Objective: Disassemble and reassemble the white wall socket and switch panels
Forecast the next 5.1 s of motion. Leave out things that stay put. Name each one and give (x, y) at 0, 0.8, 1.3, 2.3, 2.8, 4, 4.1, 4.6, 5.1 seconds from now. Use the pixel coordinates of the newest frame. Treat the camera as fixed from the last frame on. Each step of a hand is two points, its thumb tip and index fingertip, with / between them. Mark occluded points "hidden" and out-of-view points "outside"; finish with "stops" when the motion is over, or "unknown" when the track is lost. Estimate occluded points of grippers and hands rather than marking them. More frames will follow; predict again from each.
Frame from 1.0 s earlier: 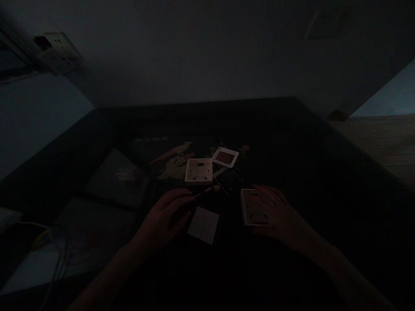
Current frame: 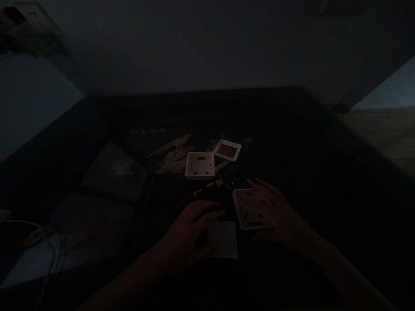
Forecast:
white square mounting box: (252, 209) (255, 209) (255, 209) (255, 209) (255, 209) (272, 193) (272, 193) (269, 194) (267, 200)
dark switch panel base: (222, 240) (216, 228) (215, 228) (215, 228) (213, 224) (212, 223) (212, 223) (213, 223) (213, 230)
white switch rocker cover: (230, 239) (223, 227) (223, 226) (223, 226) (221, 222) (220, 222) (220, 221) (220, 221) (221, 228)
white switch rocker cover: (215, 238) (209, 229) (209, 231) (209, 230) (207, 226) (206, 226) (206, 225) (207, 226) (207, 233)
left hand: (215, 241)/(222, 212) (211, 249)/(216, 205) (208, 248)/(220, 208) (207, 247)/(220, 208) (207, 240)/(217, 206) (206, 241)/(217, 206) (207, 241)/(217, 205) (209, 242)/(217, 207) (208, 249)/(218, 210)
right hand: (249, 236)/(242, 195) (261, 231)/(250, 193) (265, 229)/(254, 193) (266, 227)/(255, 193) (266, 226)/(255, 193) (281, 208)/(274, 182) (280, 208)/(275, 182) (264, 201)/(254, 183) (265, 214)/(258, 182)

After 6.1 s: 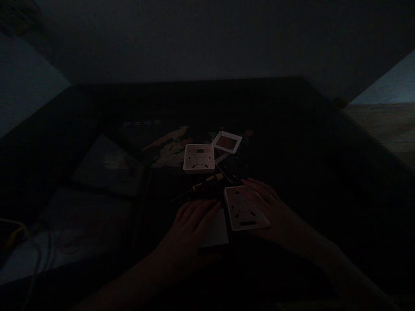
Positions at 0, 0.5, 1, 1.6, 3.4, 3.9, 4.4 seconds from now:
white square mounting box: (246, 207) (247, 212) (248, 219) stops
dark switch panel base: (212, 228) (206, 232) (206, 236) (206, 236) (202, 231) stops
white switch rocker cover: (220, 227) (215, 232) (214, 237) (215, 237) (210, 231) stops
yellow and black screwdriver: (202, 185) (202, 185) (202, 185) (202, 184) hidden (270, 210) (268, 215)
left hand: (215, 254)/(221, 206) (204, 249)/(220, 210) (209, 253)/(221, 212) (214, 253)/(224, 217) (216, 262)/(215, 202) (216, 256)/(212, 200) (218, 259)/(216, 201)
right hand: (245, 225)/(237, 189) (248, 246)/(237, 191) (243, 202)/(235, 187) (211, 180)/(207, 179) unknown

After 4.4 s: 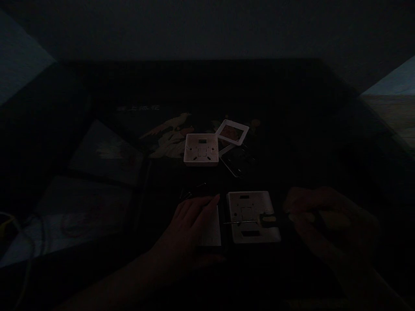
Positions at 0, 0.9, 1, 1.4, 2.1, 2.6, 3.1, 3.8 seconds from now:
dark switch panel base: (206, 227) (205, 227) (206, 227) (205, 227) (203, 222) (201, 218) (200, 220) (204, 229)
white switch rocker cover: (213, 226) (213, 226) (213, 226) (213, 226) (209, 221) (204, 215) (205, 218) (213, 229)
yellow and black screwdriver: (283, 220) (276, 216) (275, 215) (274, 212) (272, 202) (269, 200) (280, 195) (295, 187)
left hand: (220, 255)/(219, 198) (218, 253)/(222, 201) (219, 253)/(222, 201) (217, 250)/(221, 200) (218, 246)/(213, 193) (217, 242)/(205, 187) (218, 240)/(212, 190) (223, 248)/(220, 202)
right hand: (288, 208)/(291, 214) (279, 208)/(280, 208) (279, 207)/(280, 208) (275, 204)/(278, 204) (275, 192)/(277, 194) (278, 191)/(276, 193) unknown

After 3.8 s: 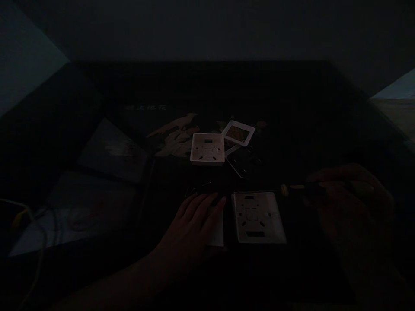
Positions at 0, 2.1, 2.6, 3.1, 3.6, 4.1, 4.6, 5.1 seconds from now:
dark switch panel base: (208, 227) (195, 221) (199, 221) (205, 225) (205, 226) (207, 216) stops
white switch rocker cover: (217, 228) (178, 177) stops
white switch rocker cover: hidden (200, 234) (202, 230) (213, 228) (212, 227) (214, 214) (215, 217) (214, 213)
yellow and black screwdriver: (302, 188) (300, 190) (298, 190) (293, 199) (288, 208) (299, 215) (296, 205) (295, 204)
left hand: (227, 247)/(225, 201) (198, 223)/(218, 214) (202, 218)/(206, 203) (192, 207)/(197, 199) (198, 248)/(221, 202) (208, 236)/(217, 188) (220, 249)/(219, 188) (218, 249)/(215, 187)
right hand: (317, 180)/(321, 181) (313, 182)/(313, 182) (313, 180)/(310, 181) unknown

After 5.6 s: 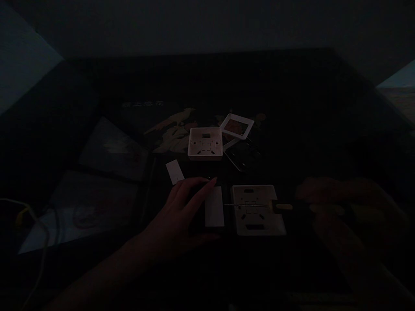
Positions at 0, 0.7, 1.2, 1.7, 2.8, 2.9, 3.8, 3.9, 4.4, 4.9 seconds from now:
yellow and black screwdriver: (298, 208) (300, 200) (304, 205) (307, 210) (292, 197) (286, 195) (279, 193) (283, 192) (279, 199) (279, 193)
left hand: (214, 231)/(215, 180) (216, 250)/(214, 183) (216, 236)/(219, 185) (219, 238)/(217, 184) (213, 224)/(212, 177) (209, 219)/(212, 177) (215, 233)/(210, 180) (215, 232)/(209, 179) (208, 212)/(212, 178) (214, 231)/(209, 178)
right hand: (306, 202)/(315, 205) (321, 194)/(322, 195) unknown

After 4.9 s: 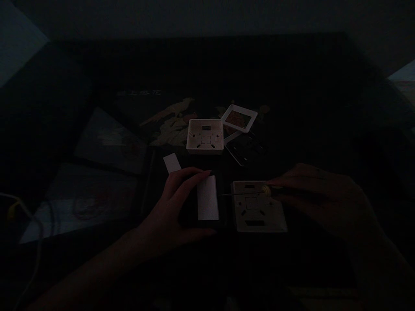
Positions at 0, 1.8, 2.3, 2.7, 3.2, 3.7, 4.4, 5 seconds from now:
dark switch panel base: (202, 200) (209, 207) (209, 207) (209, 207) (209, 207) (209, 207) (209, 207) (206, 209)
white switch rocker cover: (207, 198) (126, 187) (162, 174) (158, 174) stops
yellow and black screwdriver: (283, 190) (290, 178) (290, 175) (287, 161) (296, 158) (299, 157) (287, 160) (288, 160)
left hand: (213, 228)/(208, 173) (119, 198)/(129, 183) (166, 176)/(173, 163) (200, 192)/(213, 187) (200, 198)/(215, 191) (196, 193)/(211, 185) (191, 187)/(203, 185) (202, 233)/(215, 182)
right hand: (276, 191)/(265, 185) (286, 186)/(276, 178) (284, 178)/(274, 170) (287, 167)/(276, 157) (291, 162)/(285, 154) (303, 159)/(295, 155) (290, 163)/(285, 160) (285, 161)/(288, 154)

